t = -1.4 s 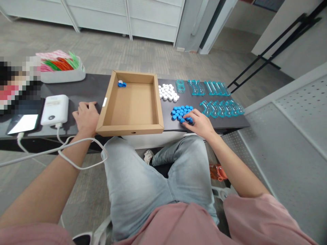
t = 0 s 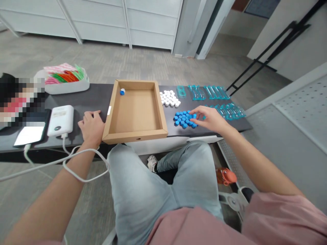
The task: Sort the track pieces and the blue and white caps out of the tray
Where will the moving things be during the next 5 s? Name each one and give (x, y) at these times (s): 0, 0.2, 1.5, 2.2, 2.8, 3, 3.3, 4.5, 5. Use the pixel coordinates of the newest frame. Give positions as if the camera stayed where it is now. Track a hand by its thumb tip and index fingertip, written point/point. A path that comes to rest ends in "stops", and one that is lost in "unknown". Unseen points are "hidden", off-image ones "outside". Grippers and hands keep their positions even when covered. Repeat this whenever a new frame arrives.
blue cap: (194, 116) (194, 125) hidden hidden hidden hidden hidden hidden hidden
blue cap: (122, 93) (122, 93) (131, 97) (199, 127) hidden hidden hidden hidden hidden
white cap: (123, 90) (123, 90) (123, 90) (123, 90) (123, 90) (123, 90) (122, 96) (176, 102) hidden
right hand: (189, 119)/(187, 116) (190, 129)/(188, 127) (133, 99)/(130, 97) (197, 129)/(200, 129) (162, 111)/(162, 110) (129, 98)/(124, 93) (126, 100)/(121, 99) (172, 107)/(174, 100) (196, 142)/(195, 141)

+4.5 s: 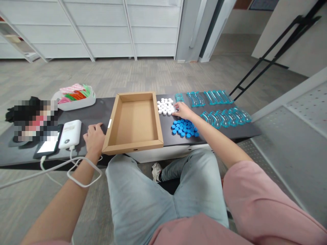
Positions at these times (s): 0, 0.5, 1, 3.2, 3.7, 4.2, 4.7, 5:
right hand: (172, 115)/(173, 107) (194, 152)/(193, 151) (192, 181)/(190, 177) unknown

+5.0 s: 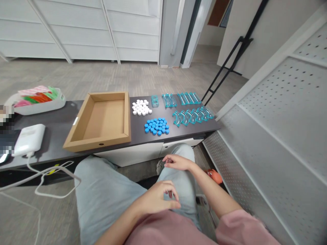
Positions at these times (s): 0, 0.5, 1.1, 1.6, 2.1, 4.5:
black smartphone: (6, 146) (6, 146) (6, 146) (6, 146) (6, 146) outside
left hand: (183, 212)/(176, 205) (177, 212)/(180, 200) (171, 196)/(178, 200) (173, 190)/(168, 187) (168, 190)/(168, 188) outside
right hand: (165, 167)/(162, 164) (172, 150)/(171, 151) (172, 151)/(173, 153) (170, 151)/(168, 152) (169, 151)/(168, 151) (152, 156)/(152, 157)

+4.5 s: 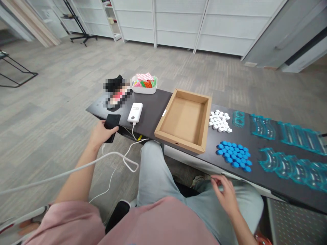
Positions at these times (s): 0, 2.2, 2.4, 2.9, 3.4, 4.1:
black smartphone: (111, 127) (169, 148) (169, 149) (168, 154) (171, 154) (172, 154)
left hand: (118, 131)/(108, 128) (166, 146)/(167, 138) (166, 147)/(165, 138) (165, 149)/(164, 139) (168, 153)/(167, 138) (168, 153)/(168, 141)
right hand: (211, 180)/(209, 179) (169, 161)/(165, 146) (170, 162)/(168, 144) (177, 158)/(174, 142) (178, 158)/(174, 143) (178, 156)/(179, 140)

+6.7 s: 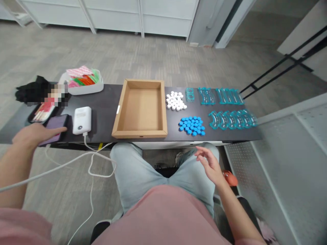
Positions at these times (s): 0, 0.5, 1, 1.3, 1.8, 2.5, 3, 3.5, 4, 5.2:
bunch of blue caps: (197, 127) (197, 127) (193, 127) (194, 128) (193, 127) (190, 125) (190, 125) (191, 125) (194, 126) (163, 97)
right hand: (197, 155)/(195, 148) (189, 140)/(199, 125) (184, 133)/(191, 117) (184, 132)/(189, 116) (186, 132)/(188, 117) (189, 128)/(188, 119) (189, 127)/(187, 121) (189, 126)/(187, 120) (191, 125)/(189, 122) (158, 97)/(157, 96)

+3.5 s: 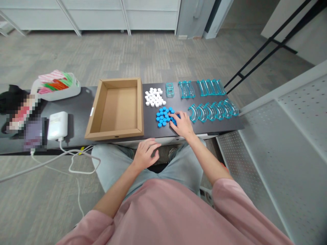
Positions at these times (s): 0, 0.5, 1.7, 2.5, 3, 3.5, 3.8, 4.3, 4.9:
bunch of blue caps: (174, 120) (176, 121) (139, 95) (112, 112) stops
left hand: (155, 153)/(163, 147) (123, 162)/(130, 163) (124, 159)/(129, 160) (125, 159)/(129, 160) (125, 159)/(129, 159) (125, 159)/(129, 154) stops
right hand: (170, 122)/(168, 116) (172, 121)/(171, 117) (129, 95)/(131, 94) (163, 125)/(165, 107) (155, 131)/(155, 111) (159, 129)/(160, 111) (162, 127)/(162, 114) (164, 123)/(162, 115) (167, 119)/(167, 114)

